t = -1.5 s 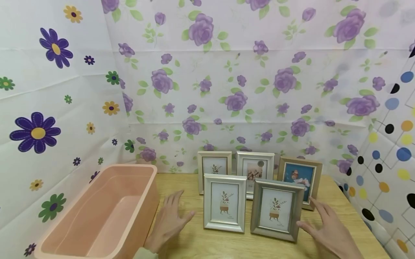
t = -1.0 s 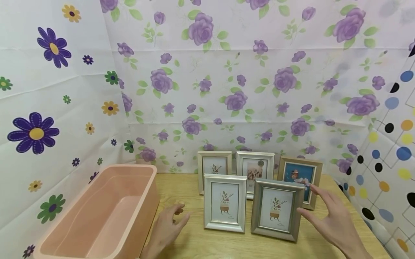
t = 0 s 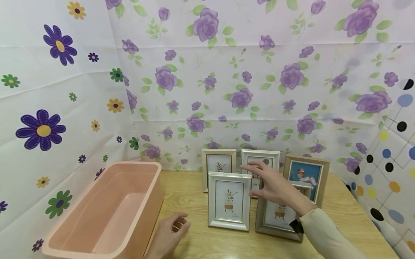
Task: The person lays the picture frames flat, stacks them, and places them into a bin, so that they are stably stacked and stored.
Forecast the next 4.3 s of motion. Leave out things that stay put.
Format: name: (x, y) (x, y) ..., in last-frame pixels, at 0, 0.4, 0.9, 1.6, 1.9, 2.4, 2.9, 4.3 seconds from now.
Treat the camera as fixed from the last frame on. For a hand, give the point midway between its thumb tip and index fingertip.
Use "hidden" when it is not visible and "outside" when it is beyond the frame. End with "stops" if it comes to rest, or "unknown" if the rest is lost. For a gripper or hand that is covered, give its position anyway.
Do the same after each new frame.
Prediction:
silver frame with plant picture: (229, 201) (229, 201) (228, 200) (214, 208) (211, 210) (220, 214) (218, 216) (214, 221)
left hand: (189, 216) (187, 218) (186, 219) (178, 211) unknown
right hand: (241, 178) (235, 182) (234, 181) (230, 188) (235, 194) (246, 206) (244, 215) (233, 227)

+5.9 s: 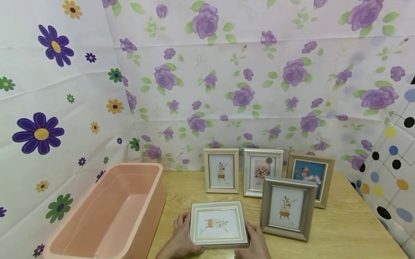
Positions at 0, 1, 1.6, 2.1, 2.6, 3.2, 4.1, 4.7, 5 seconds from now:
dark gray frame with plant picture: (287, 208) (287, 208) (287, 208) (287, 208) (285, 210) (275, 213) (255, 220) (254, 219) (251, 218)
left hand: (197, 226) (196, 223) (202, 214) (205, 216) (207, 217) (213, 218) (222, 215) (216, 219) (217, 228)
right hand: (236, 233) (279, 205) (291, 189) (292, 187) (294, 189) (294, 197) (280, 210) (276, 211) (273, 210)

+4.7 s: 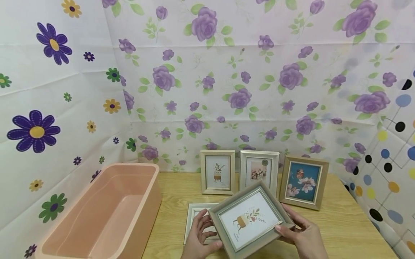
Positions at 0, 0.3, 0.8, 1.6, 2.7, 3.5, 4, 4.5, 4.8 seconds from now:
dark gray frame with plant picture: (250, 220) (247, 219) (236, 219) (216, 218) (210, 219) stops
left hand: (212, 220) (213, 229) (205, 228) (190, 222) (187, 221) (190, 221) (192, 220) (189, 221) (188, 223)
right hand: (272, 212) (268, 211) (258, 214) (238, 226) (228, 229) (230, 230) (232, 229) (236, 203) (227, 178)

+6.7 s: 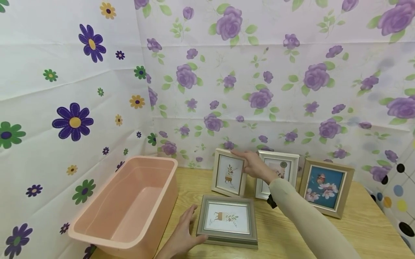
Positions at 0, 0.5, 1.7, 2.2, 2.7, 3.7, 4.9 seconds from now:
cream frame with plant picture: (230, 173) (232, 168) (238, 191) (242, 195) (240, 200) (230, 208) (227, 213)
left hand: (200, 216) (202, 209) (208, 187) (208, 189) (212, 204) (206, 210) (204, 214)
right hand: (235, 160) (241, 158) (258, 190) (261, 196) (259, 201) (248, 216) (245, 221)

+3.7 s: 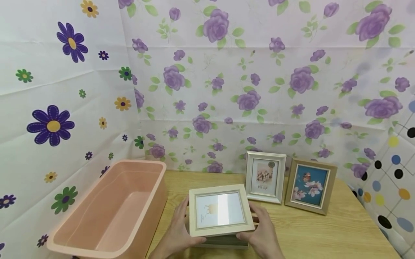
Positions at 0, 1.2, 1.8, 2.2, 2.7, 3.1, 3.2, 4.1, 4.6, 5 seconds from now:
cream frame with plant picture: (220, 210) (218, 214) (218, 216) stops
right hand: (238, 217) (235, 222) (235, 223) (235, 224) (245, 216) (262, 190) (266, 180) (265, 161) (270, 162) (271, 162)

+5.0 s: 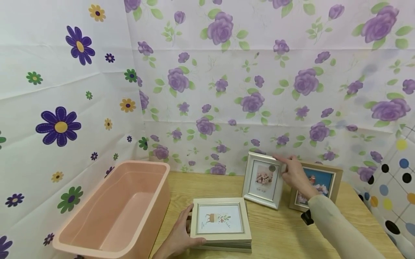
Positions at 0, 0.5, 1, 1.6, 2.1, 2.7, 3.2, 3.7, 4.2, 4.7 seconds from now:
white frame with pink bouquet picture: (264, 180) (265, 177) (265, 171) (262, 172) (255, 182) (242, 200) (243, 202) (240, 200) (235, 202) (230, 204)
left hand: (198, 216) (198, 216) (198, 216) (198, 215) (200, 196) (209, 186) (210, 192) (207, 195) (207, 210) (204, 211)
right hand: (275, 164) (275, 163) (281, 163) (284, 170) (278, 187) (268, 203) (268, 205) (265, 203) (260, 204) (252, 205)

